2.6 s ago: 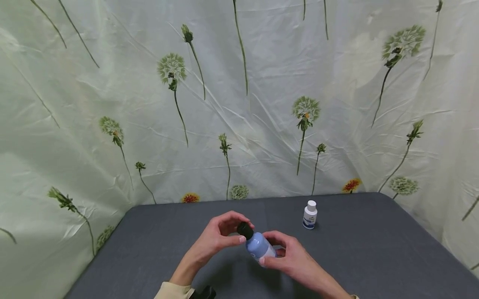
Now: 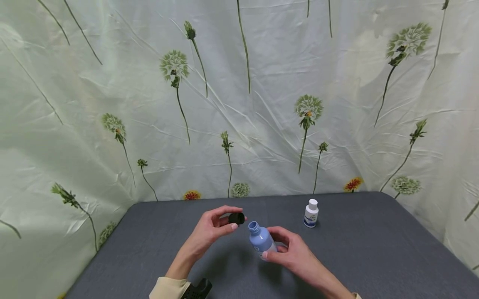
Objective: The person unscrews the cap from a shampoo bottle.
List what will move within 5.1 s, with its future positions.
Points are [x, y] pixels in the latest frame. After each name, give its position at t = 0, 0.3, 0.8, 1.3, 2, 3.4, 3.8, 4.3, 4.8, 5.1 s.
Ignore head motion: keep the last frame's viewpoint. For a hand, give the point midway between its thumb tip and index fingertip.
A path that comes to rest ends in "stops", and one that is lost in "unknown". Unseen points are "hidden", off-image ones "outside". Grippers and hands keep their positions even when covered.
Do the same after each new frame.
blue bottle: [261, 241] [261, 241] [260, 241] [257, 238] [249, 229] [232, 217] [225, 218] stops
black bottle cap: [237, 218] [237, 220] [236, 220] [231, 222] [218, 224] [207, 223] [205, 225] [202, 225] stops
left hand: [238, 219] [238, 222] [236, 222] [231, 224] [218, 226] [204, 226] [203, 227] [200, 227] stops
right hand: [260, 243] [260, 242] [258, 242] [255, 240] [247, 231] [230, 220] [223, 222] stops

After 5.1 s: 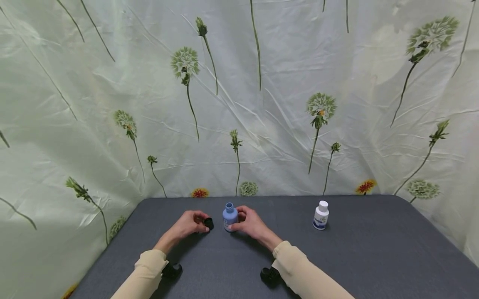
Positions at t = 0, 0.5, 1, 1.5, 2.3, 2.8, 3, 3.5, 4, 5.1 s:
left hand: [206, 227] [206, 227] [199, 229] [206, 235] [248, 240] [270, 234] [278, 230] [292, 218] [306, 210] [325, 208]
right hand: [228, 221] [228, 222] [236, 222] [245, 227] [282, 238] [308, 238] [318, 235] [332, 229] [328, 222] [318, 219]

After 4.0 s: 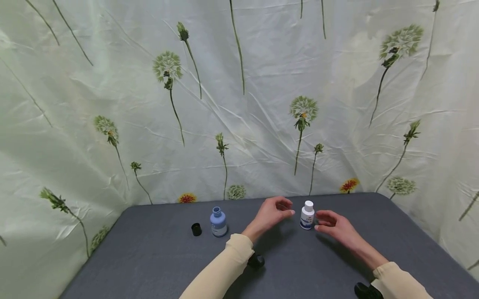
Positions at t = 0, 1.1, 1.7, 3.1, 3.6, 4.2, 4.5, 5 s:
white bottle with blue label: [307, 218] [307, 219] [307, 219] [295, 217] [283, 222] [270, 231] [265, 234] [259, 242]
white bottle cap: [308, 204] [309, 205] [308, 206] [293, 201] [280, 205] [265, 212] [261, 216] [253, 223]
left hand: [293, 210] [310, 208] [310, 208] [294, 202] [281, 205] [265, 212] [261, 216] [254, 224]
right hand: [314, 221] [305, 219] [305, 220] [292, 217] [280, 222] [267, 230] [262, 234] [256, 241]

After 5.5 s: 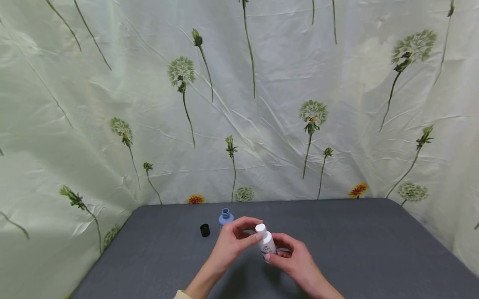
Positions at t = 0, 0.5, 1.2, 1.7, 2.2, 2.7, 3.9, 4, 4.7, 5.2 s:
left hand: [261, 229] [265, 231] [272, 235] [270, 234] [270, 234] [266, 234] [266, 233] stops

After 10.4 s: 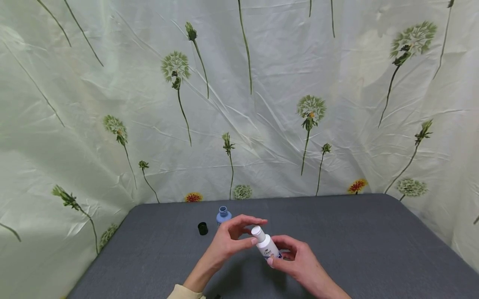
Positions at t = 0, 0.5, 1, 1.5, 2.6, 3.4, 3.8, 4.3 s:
white bottle cap: [257, 233] [258, 233] [257, 233] [257, 233] [257, 234] [255, 231] [252, 228] [250, 226]

